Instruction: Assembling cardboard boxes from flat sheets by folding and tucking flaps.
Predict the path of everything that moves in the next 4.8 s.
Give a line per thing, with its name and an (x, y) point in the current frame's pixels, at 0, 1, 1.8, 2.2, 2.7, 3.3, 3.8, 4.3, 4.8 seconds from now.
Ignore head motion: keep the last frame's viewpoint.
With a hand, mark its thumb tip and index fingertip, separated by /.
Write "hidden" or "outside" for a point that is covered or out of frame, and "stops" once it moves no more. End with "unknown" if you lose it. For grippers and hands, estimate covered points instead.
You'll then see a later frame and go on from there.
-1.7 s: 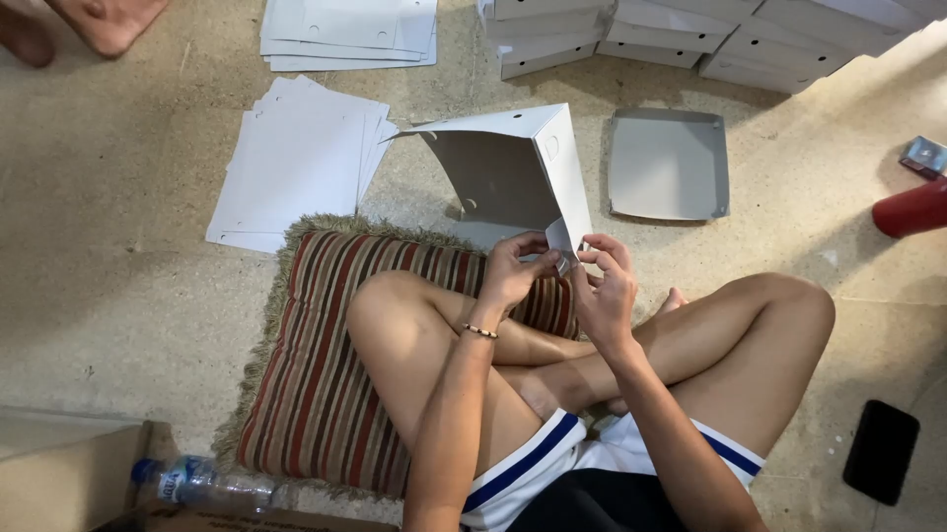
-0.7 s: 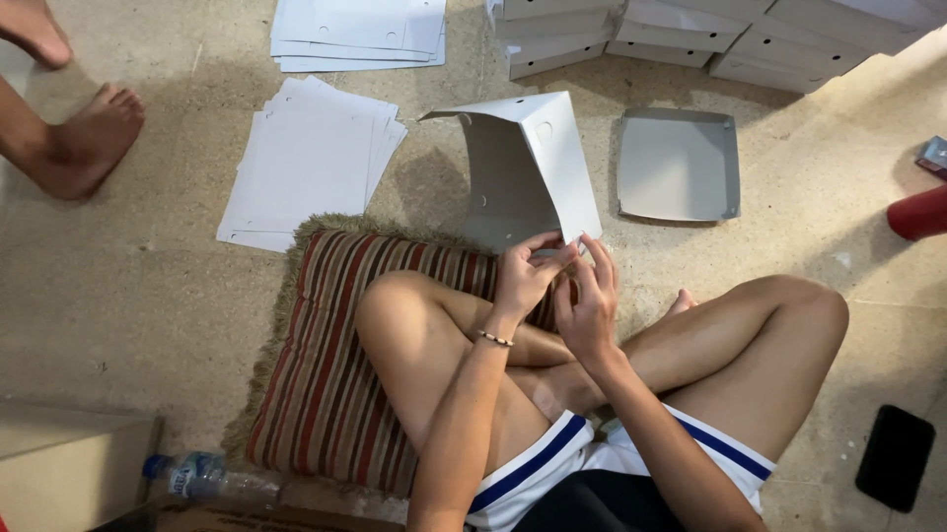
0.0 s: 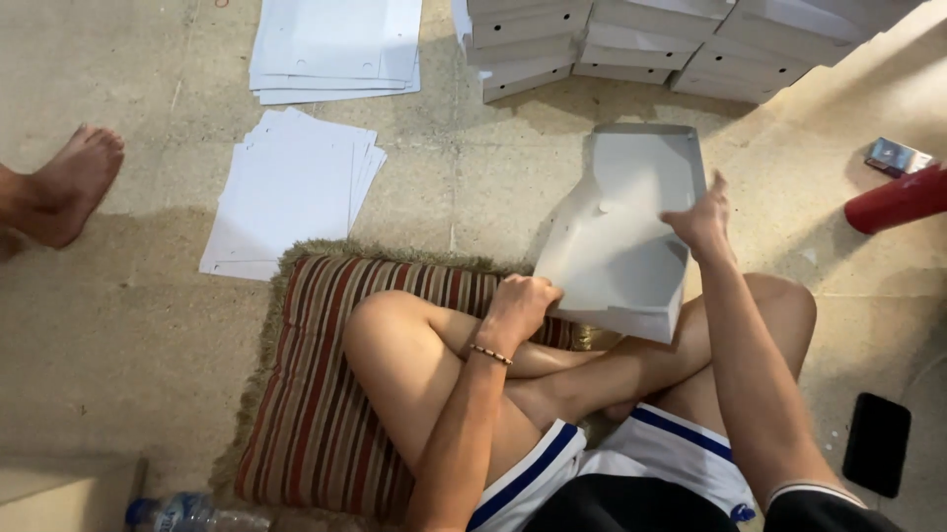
white cardboard box base with holes: (618, 259) (562, 223) (572, 228) (556, 220) (552, 221) (554, 224) (555, 225) (561, 231) (577, 254)
left hand: (540, 296)/(551, 304) (555, 280)/(550, 260) (568, 273)/(570, 278) (559, 267)/(562, 273) (560, 269)/(565, 274) (560, 268)/(564, 274) (551, 255)/(561, 266) (607, 304)/(597, 301) (536, 237)/(530, 231)
right hand: (664, 216)/(720, 175) (574, 324)/(570, 306) (600, 271)/(610, 273) (589, 283)/(590, 281) (589, 279)/(592, 279) (588, 290)/(591, 288) (570, 299)/(574, 285) (559, 257)/(584, 230) (566, 259)/(557, 235)

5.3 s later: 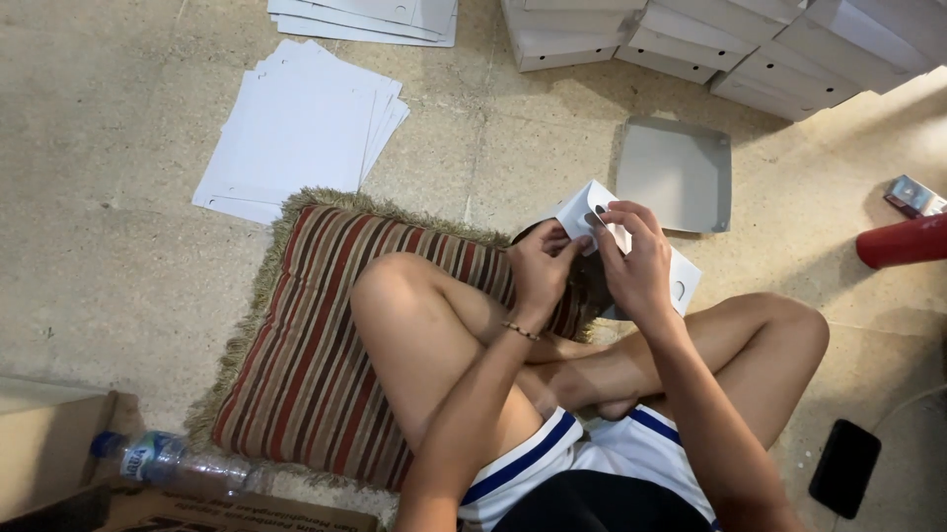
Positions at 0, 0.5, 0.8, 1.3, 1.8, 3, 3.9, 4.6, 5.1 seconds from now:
white cardboard box base with holes: (607, 248) (602, 249) (603, 246) (606, 243) (605, 259) (549, 167) (575, 183) (585, 236) (585, 236)
white cardboard box lid: (675, 176) (675, 176) (675, 176) (675, 176) (675, 176) (675, 176) (675, 174) (622, 177) (573, 172)
left hand: (589, 233)/(581, 229) (584, 240)/(578, 223) (582, 239)/(572, 215) (583, 239)/(567, 210) (570, 223)/(571, 228) (528, 209)/(476, 186) (527, 222)/(503, 190) (547, 209)/(541, 203) (520, 203)/(500, 195)
right hand: (603, 228)/(602, 218) (594, 231)/(593, 225) (586, 234)/(583, 225) (570, 236)/(569, 220) (575, 294)/(583, 240) (594, 212)/(604, 202) (662, 229)/(656, 222) (692, 164)/(686, 163) (612, 164)/(635, 160)

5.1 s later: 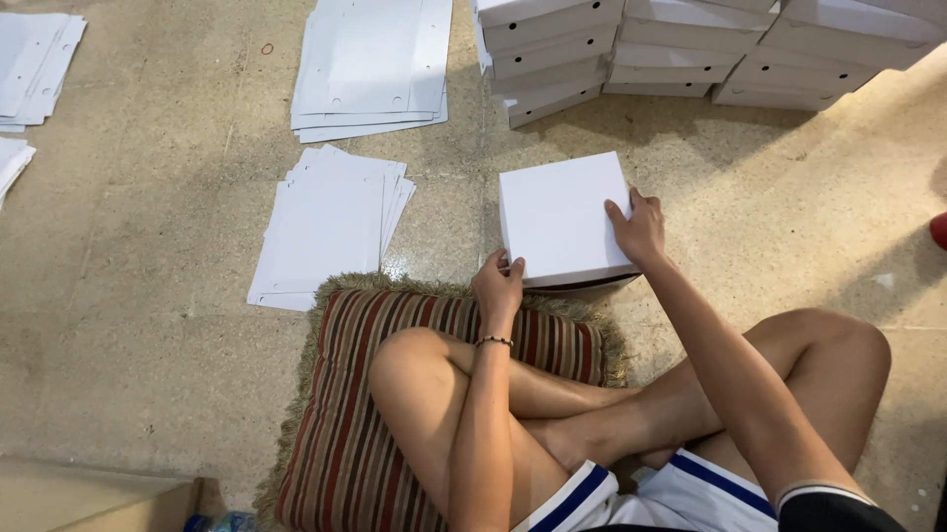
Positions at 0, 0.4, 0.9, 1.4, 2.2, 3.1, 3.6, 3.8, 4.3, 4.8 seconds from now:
white cardboard box base with holes: (580, 284) (580, 284) (580, 284) (580, 284) (580, 284) (580, 284) (591, 283) (595, 283) (605, 282) (624, 288)
white cardboard box lid: (568, 219) (574, 226) (579, 227) (582, 227) (582, 227) (590, 225) (601, 225) (600, 223) (599, 228) (621, 223)
left hand: (519, 260)/(502, 253) (525, 264)/(504, 257) (532, 266)/(511, 270) (530, 266)/(514, 266) (528, 249)/(501, 249) (537, 240)/(537, 206) (544, 236)/(533, 208) (542, 233)/(527, 208) (561, 225)/(541, 219) (572, 224)/(539, 214)
right hand: (608, 203)/(634, 192) (619, 228)/(646, 231) (642, 260)/(647, 268) (643, 264)/(648, 271) (636, 236)/(665, 221) (615, 180)/(623, 159) (531, 207)/(526, 184) (540, 187)/(551, 165) (635, 211)/(653, 192) (682, 264)/(698, 231)

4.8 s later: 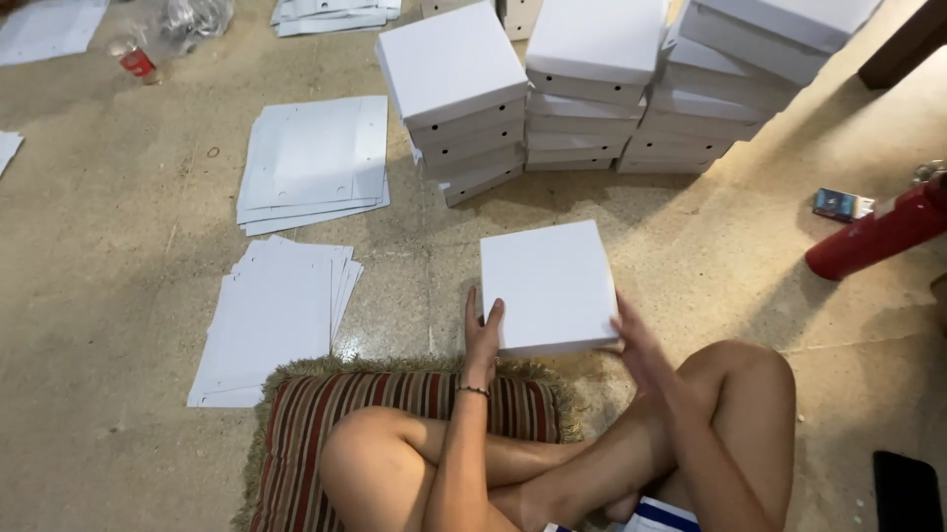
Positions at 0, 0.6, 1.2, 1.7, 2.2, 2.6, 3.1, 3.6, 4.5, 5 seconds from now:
white cardboard box base with holes: (555, 346) (562, 349) (543, 359) (661, 293) (659, 256) stops
white cardboard box lid: (549, 285) (555, 319) (544, 326) (661, 243) (664, 210) stops
white and grey die-cut cardboard sheet: (315, 154) (315, 154) (315, 154) (315, 154) (315, 154) (315, 154) (315, 154) (315, 154) (334, 167) (326, 166)
left hand: (501, 292)/(473, 285) (544, 358)/(485, 341) (500, 346)/(442, 329) (482, 355)/(432, 338) (493, 360)/(443, 337) (420, 346)/(379, 334) (314, 364)/(282, 369) (315, 352)/(291, 347) (307, 345)/(291, 342) (303, 348)/(287, 344)
right hand: (602, 318)/(613, 287) (631, 338)/(613, 336) (592, 350)/(587, 350) (692, 281)/(701, 297) (606, 327)/(625, 317) (539, 361)/(540, 353) (545, 358)/(546, 361) (536, 347)/(530, 346) (362, 231)/(353, 219) (346, 214)/(344, 207)

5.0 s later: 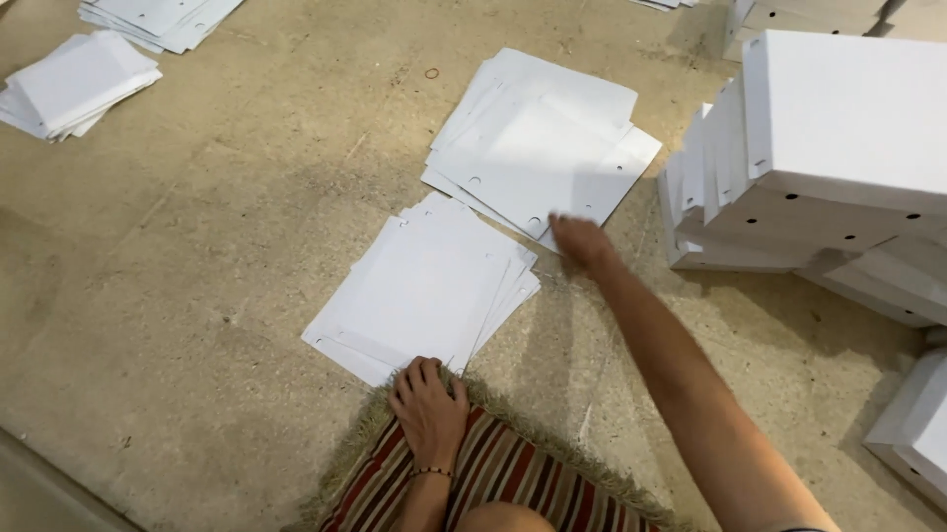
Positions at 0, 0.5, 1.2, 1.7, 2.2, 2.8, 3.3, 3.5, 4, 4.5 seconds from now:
white and grey die-cut cardboard sheet: (547, 160) (576, 11) outside outside outside outside outside outside outside outside
white and grey die-cut cardboard sheet: hidden (560, 144) (496, 281) stops
left hand: (452, 379)/(437, 364) (454, 376)/(440, 366) (668, 492)/(595, 410) (629, 458)/(598, 434) outside outside outside outside outside outside
right hand: (557, 234)/(556, 223) (680, 71)/(679, 62) outside outside outside outside outside outside outside outside

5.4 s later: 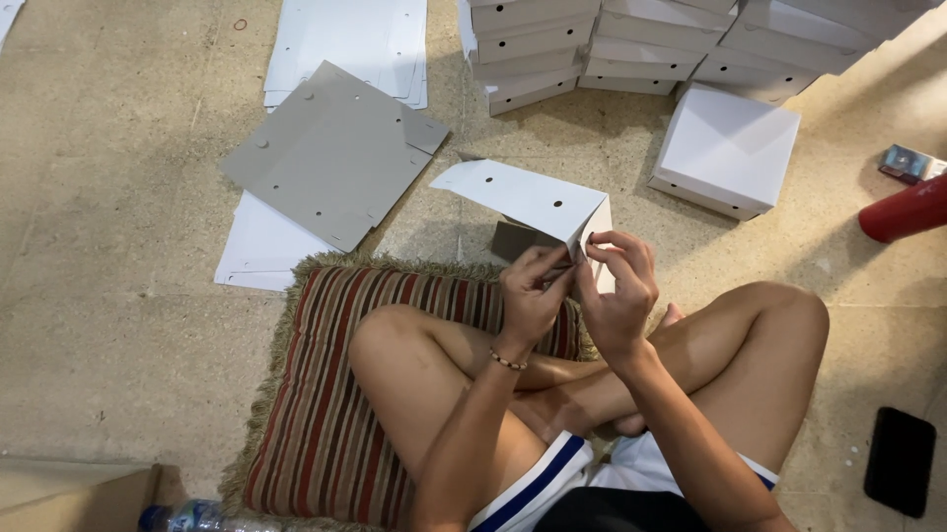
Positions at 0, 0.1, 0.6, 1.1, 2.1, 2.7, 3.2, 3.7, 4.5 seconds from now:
white and grey die-cut cardboard sheet: (540, 210) (534, 209) (535, 204) (524, 219) (558, 198) (542, 214) (540, 201) (551, 203) (550, 205)
left hand: (576, 264)/(569, 242) (571, 262)/(565, 239) (534, 235)/(531, 215) (489, 216)/(483, 205) (585, 266)/(582, 256) (570, 248)/(574, 255) (581, 271)/(578, 254) (588, 272)/(583, 257) (576, 265)/(575, 259)
right hand: (584, 258)/(584, 249) (578, 259)/(585, 240) (549, 298)/(589, 233) (568, 325)/(588, 284) (618, 272)/(618, 265) (592, 292)/(599, 285) (607, 278)/(610, 267) (605, 271)/(606, 272) (568, 299)/(578, 270)

